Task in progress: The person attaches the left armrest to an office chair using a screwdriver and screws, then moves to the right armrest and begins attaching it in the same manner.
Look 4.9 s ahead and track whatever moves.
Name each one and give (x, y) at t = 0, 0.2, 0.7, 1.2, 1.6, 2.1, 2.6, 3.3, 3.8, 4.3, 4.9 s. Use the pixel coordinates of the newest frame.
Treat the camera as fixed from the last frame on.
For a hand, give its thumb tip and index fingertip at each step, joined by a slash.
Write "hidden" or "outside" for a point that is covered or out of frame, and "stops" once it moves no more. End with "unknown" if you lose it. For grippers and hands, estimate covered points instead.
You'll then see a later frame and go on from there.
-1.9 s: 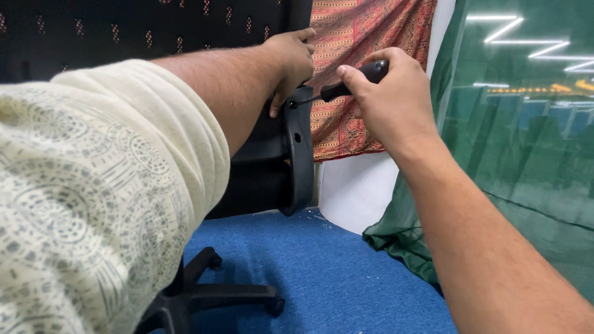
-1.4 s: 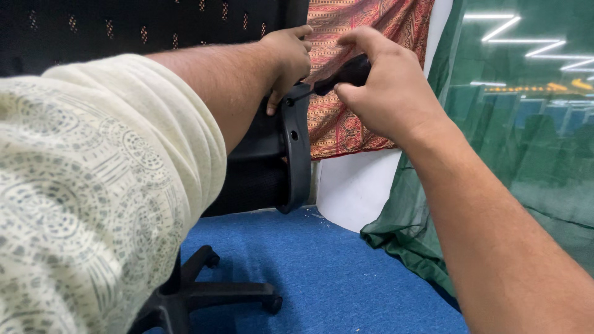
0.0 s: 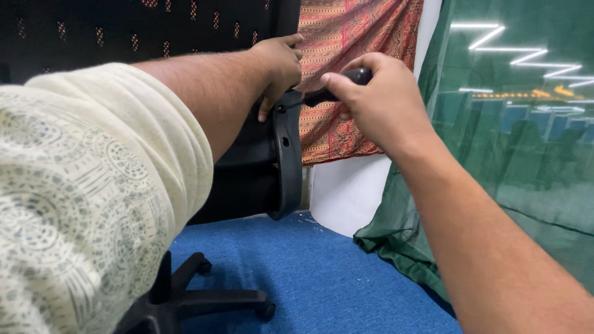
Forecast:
black-handled screwdriver: (327, 92) (326, 97) (321, 95) (323, 101) (330, 100) (328, 110) (328, 104) (326, 104) (329, 96) (326, 101) (325, 107)
right hand: (328, 80)/(349, 72) (329, 66)/(351, 75) (314, 92)/(335, 81) (324, 94)/(339, 92) (332, 106)/(349, 51) (330, 91)/(351, 99) (317, 104)/(347, 70) (320, 90)/(350, 74) (323, 93)/(343, 78) (321, 94)/(335, 93) (330, 87)/(361, 57)

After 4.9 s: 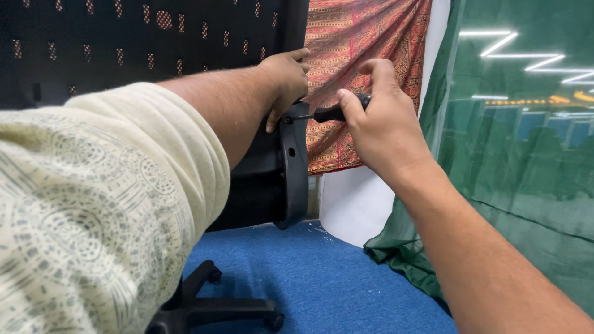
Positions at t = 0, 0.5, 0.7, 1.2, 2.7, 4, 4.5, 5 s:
black-handled screwdriver: (332, 112) (336, 107) (336, 104) (328, 105) (328, 112) (337, 103) (335, 98) (333, 106)
right hand: (338, 93)/(368, 62) (337, 90)/(356, 98) (335, 109)/(349, 82) (326, 87)/(344, 90) (325, 115)/(345, 53) (337, 100)/(358, 87) (338, 78)/(360, 86) (333, 88)/(361, 96)

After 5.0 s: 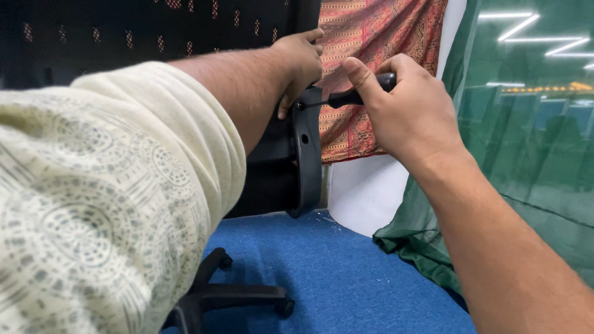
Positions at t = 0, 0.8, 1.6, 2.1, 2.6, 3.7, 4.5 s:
right hand: (350, 77)/(378, 87) (369, 79)/(389, 68) (348, 85)/(368, 70) (349, 80)/(376, 78) (343, 99)/(368, 72) (355, 86)/(381, 69) (348, 96)/(375, 62)

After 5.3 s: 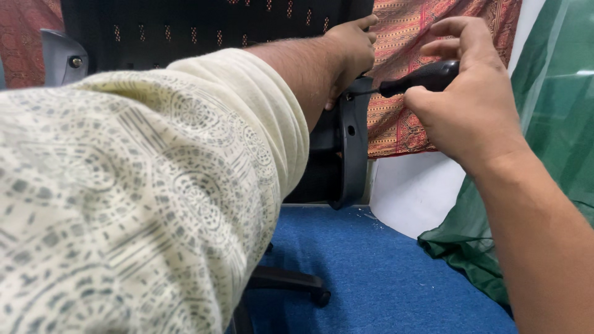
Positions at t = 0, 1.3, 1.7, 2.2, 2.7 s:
black-handled screwdriver: (408, 83) (419, 76) (421, 71) (412, 82) (409, 92)
right hand: (407, 87)/(443, 25) (425, 66)/(471, 33) (413, 69)/(451, 39) (412, 87)/(433, 50) (416, 75)/(441, 65)

